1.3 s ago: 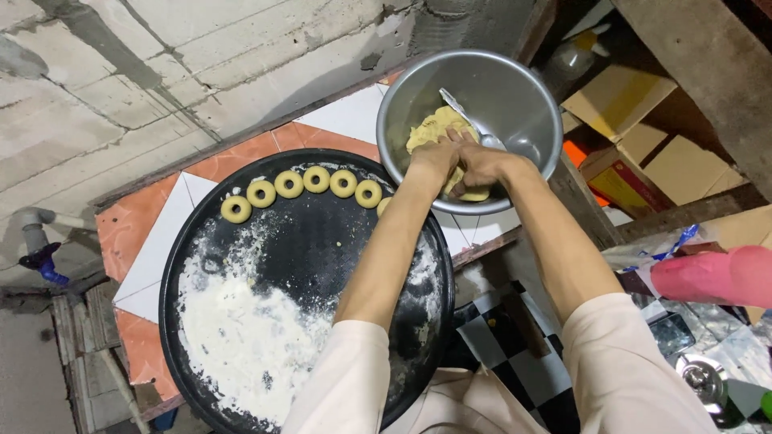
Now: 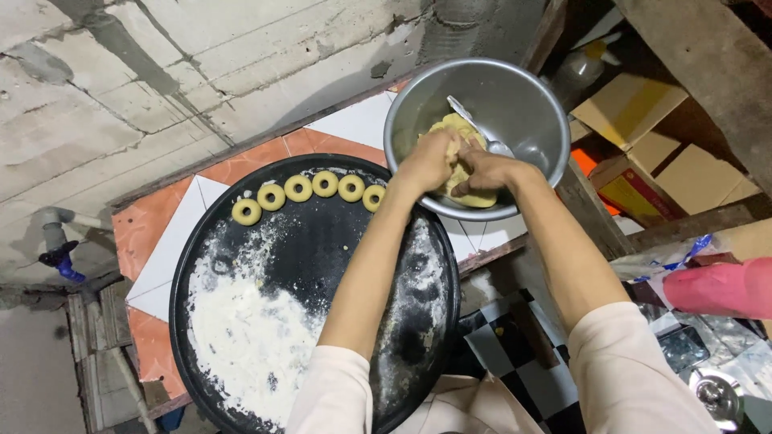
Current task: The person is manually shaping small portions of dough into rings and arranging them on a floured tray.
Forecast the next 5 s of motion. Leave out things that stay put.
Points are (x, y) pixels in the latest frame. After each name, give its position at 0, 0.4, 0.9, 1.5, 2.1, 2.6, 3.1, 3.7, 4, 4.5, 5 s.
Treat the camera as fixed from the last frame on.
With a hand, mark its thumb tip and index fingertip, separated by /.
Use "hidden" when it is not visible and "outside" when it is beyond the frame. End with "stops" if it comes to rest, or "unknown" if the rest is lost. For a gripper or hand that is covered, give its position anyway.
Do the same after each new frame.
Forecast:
small piece of yellow dough: (452, 149) (442, 142) (428, 133) (411, 121) (291, 258) (286, 283) (304, 279) (326, 275) (337, 274) (306, 273) (308, 274)
left hand: (448, 169)/(458, 149) (437, 104)/(440, 138) (432, 113)/(440, 152) (420, 118)/(407, 106) (254, 233)/(296, 250) (262, 261)/(261, 253) (243, 276)/(277, 258) (252, 271)/(287, 257) (325, 274)/(315, 251) (317, 267)/(315, 249) (253, 271)/(286, 297)
right hand: (456, 199)/(453, 152) (452, 194)/(448, 145) (451, 194)/(454, 152) (450, 193)/(453, 149) (409, 143)/(396, 114) (292, 306)/(281, 270) (300, 286)/(289, 273) (326, 258)/(319, 265) (333, 264)/(328, 221) (339, 243)/(319, 227) (316, 268)/(300, 259)

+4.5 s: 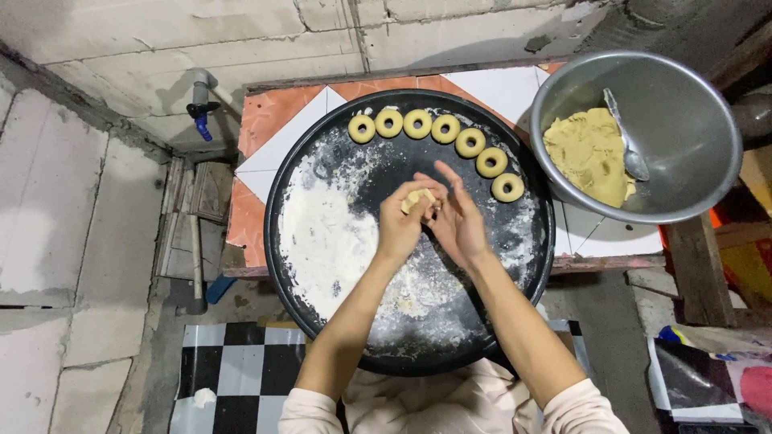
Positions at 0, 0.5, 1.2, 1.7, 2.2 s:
small piece of yellow dough: (416, 200) (418, 201) (422, 203) (440, 212) (448, 214)
left hand: (427, 199)/(435, 181) (375, 178)/(393, 213) (391, 183)/(415, 164) (409, 180)/(427, 178) (418, 183)/(433, 180)
right hand: (461, 183)/(440, 164) (427, 198)/(411, 187) (417, 211)/(409, 193) (452, 185)/(434, 207) (450, 190)/(440, 195)

